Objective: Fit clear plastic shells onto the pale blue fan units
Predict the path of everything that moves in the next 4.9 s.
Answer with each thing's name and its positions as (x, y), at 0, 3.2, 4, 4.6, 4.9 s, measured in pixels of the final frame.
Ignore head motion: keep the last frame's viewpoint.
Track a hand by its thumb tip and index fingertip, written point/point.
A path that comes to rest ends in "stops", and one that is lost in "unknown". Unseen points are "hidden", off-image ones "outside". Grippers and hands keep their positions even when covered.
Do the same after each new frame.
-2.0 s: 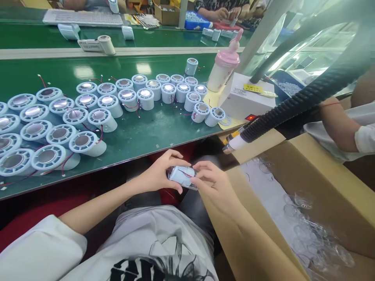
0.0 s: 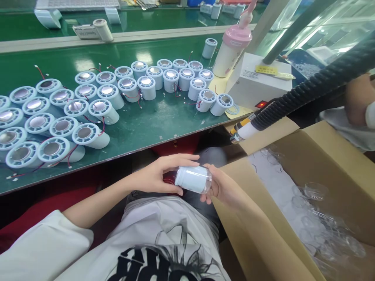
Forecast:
pale blue fan unit: (103, 112) (124, 125) (184, 169) (188, 170) (189, 174)
clear plastic shell: hidden (219, 172) (197, 174) stops
left hand: (182, 196)/(200, 165) (131, 129)/(135, 123) (186, 187)/(194, 158) (186, 188)/(196, 154) (185, 194)/(200, 157)
right hand: (208, 164)/(200, 176) (219, 174)/(205, 166) (199, 165)/(204, 176) (198, 187)/(199, 167) (200, 186)/(201, 169)

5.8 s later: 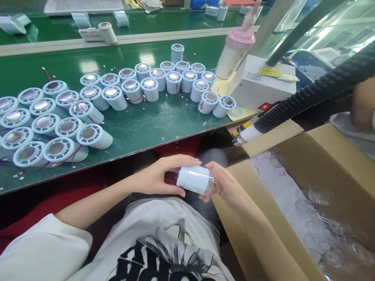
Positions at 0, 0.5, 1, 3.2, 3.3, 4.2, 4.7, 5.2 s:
pale blue fan unit: (114, 98) (114, 98) (114, 98) (131, 127) (138, 134) (176, 172) (181, 168) (187, 164)
clear plastic shell: hidden hidden hidden hidden hidden (197, 165) (192, 174) (195, 167)
left hand: (183, 198)/(201, 163) (184, 198)/(202, 167) (187, 190)/(198, 161) (137, 137)/(130, 127) (144, 139)/(138, 133) (184, 173)/(187, 169) (184, 185)/(190, 159) (185, 175)/(190, 149)
right hand: (210, 165)/(205, 175) (206, 164)/(191, 183) (202, 190)/(202, 173) unknown

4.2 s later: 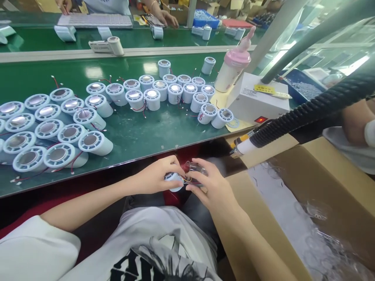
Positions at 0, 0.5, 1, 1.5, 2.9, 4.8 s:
pale blue fan unit: (174, 181) (178, 178) (182, 174) (181, 182) (184, 187) hidden
clear plastic shell: (195, 175) (190, 184) (194, 177) (193, 184) (195, 189) hidden
left hand: (183, 184)/(186, 179) (182, 196)/(188, 169) (183, 185)/(189, 159) (179, 202)/(194, 167) (178, 203)/(195, 175) (144, 69)/(141, 66)
right hand: (190, 182)/(187, 176) (195, 176)/(194, 189) (193, 189)/(190, 172) (194, 197)/(195, 175) (199, 168)/(188, 198) unknown

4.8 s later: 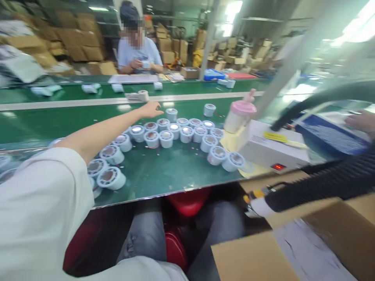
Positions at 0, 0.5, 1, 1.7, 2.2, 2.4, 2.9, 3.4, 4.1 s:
pale blue fan unit: (166, 139) (166, 139) (166, 139) (183, 224) (191, 229) (193, 233) (194, 245) (195, 248) (196, 250)
clear plastic shell: hidden hidden (228, 248) (195, 242) (200, 240) (201, 243) (202, 253) (203, 256) (205, 259)
pale blue fan unit: (152, 139) (150, 143) (145, 173) (160, 161) stops
left hand: (164, 115)/(162, 112) (150, 150)/(151, 138) (154, 178)/(144, 174) (186, 249)/(193, 213) (189, 250)/(197, 215) (188, 261)/(199, 216) (182, 278)/(204, 228) (181, 279)/(203, 232) (182, 279)/(202, 239)

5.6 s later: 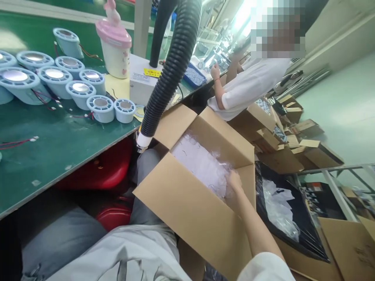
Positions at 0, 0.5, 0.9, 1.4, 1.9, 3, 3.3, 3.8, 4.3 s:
pale blue fan unit: outside outside outside (58, 236) (76, 228) (101, 197) (140, 165) (134, 161) (112, 210)
clear plastic shell: hidden hidden hidden (104, 203) (94, 224) (122, 197) (151, 173) (145, 168) (127, 208)

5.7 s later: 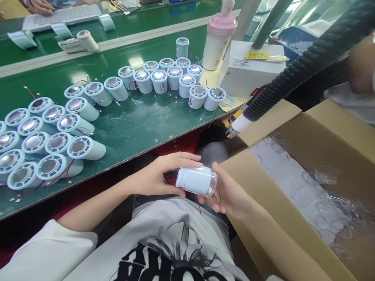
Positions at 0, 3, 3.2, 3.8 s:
pale blue fan unit: (143, 80) (138, 122) (137, 129) (176, 169)
left hand: (184, 199)/(204, 166) (142, 135)/(142, 122) (146, 137)/(142, 124) (185, 166)/(187, 163)

